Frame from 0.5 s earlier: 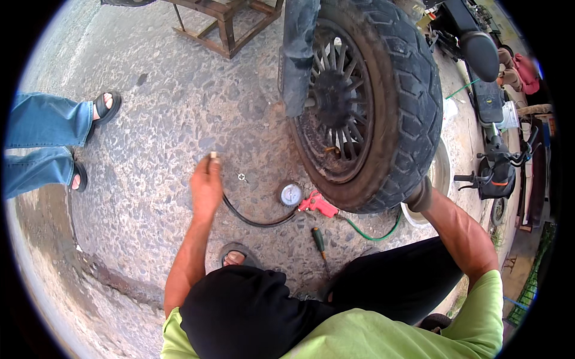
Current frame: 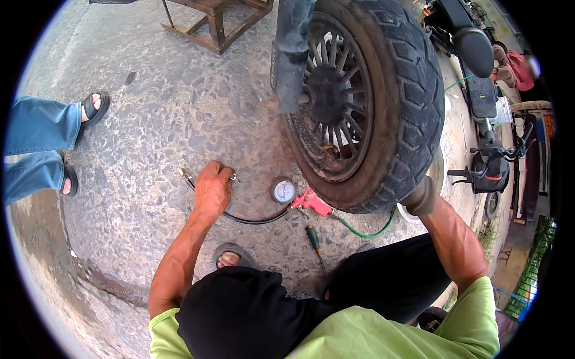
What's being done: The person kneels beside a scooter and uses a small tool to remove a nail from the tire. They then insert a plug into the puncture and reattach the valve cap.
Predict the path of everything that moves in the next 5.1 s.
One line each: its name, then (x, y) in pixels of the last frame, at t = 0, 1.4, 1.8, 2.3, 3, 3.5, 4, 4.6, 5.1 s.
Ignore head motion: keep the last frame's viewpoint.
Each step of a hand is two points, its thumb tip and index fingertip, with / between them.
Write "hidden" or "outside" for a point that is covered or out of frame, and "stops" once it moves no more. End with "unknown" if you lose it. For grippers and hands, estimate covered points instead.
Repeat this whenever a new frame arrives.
small silver valve core tool: (234, 177) (308, 150) (315, 152) (313, 147) (307, 152) (309, 153) (311, 151) stops
left hand: (230, 182)/(232, 172) (302, 158)/(302, 145) (307, 159)/(309, 151) (307, 147)/(301, 145) (307, 156)/(306, 145) (309, 157)/(310, 148) (306, 145)/(306, 142) (310, 152)/(308, 153) (311, 149)/(309, 146)
right hand: (370, 169)/(366, 144) (377, 164)/(363, 141) (372, 158)/(356, 136) (369, 160)/(355, 135) (361, 159)/(348, 137) unknown

